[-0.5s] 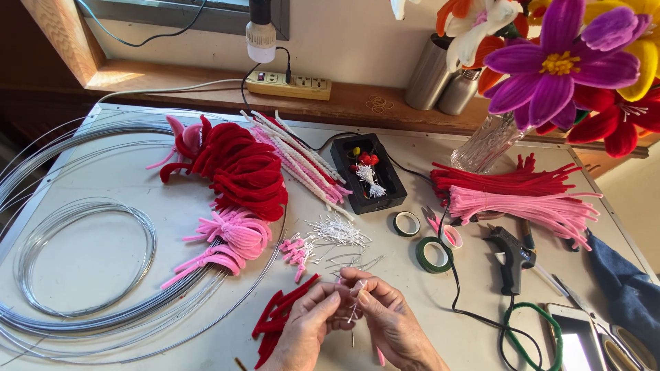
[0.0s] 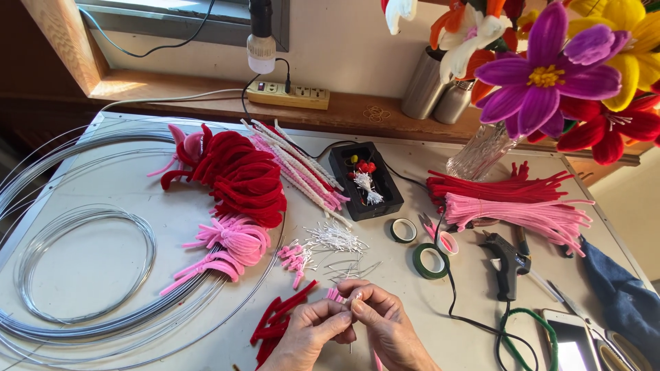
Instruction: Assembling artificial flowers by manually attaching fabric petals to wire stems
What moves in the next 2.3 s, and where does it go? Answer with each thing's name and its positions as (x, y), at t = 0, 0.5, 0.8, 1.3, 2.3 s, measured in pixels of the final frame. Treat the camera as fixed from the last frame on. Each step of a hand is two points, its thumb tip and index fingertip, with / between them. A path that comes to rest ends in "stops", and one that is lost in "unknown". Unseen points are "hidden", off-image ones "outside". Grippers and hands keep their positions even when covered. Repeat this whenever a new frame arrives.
thin wire stem with white stamens and pink chenille: (350, 305) (351, 308) (349, 315) (351, 313) (342, 318)
left hand: (351, 313)/(355, 322) (333, 313)/(347, 287) (326, 315)/(354, 304) (324, 312)/(354, 297) (342, 320)/(333, 329)
right hand: (355, 302)/(354, 308) (349, 312)/(351, 315) (341, 319)/(335, 312) (344, 316)/(338, 315) (343, 328)/(339, 316)

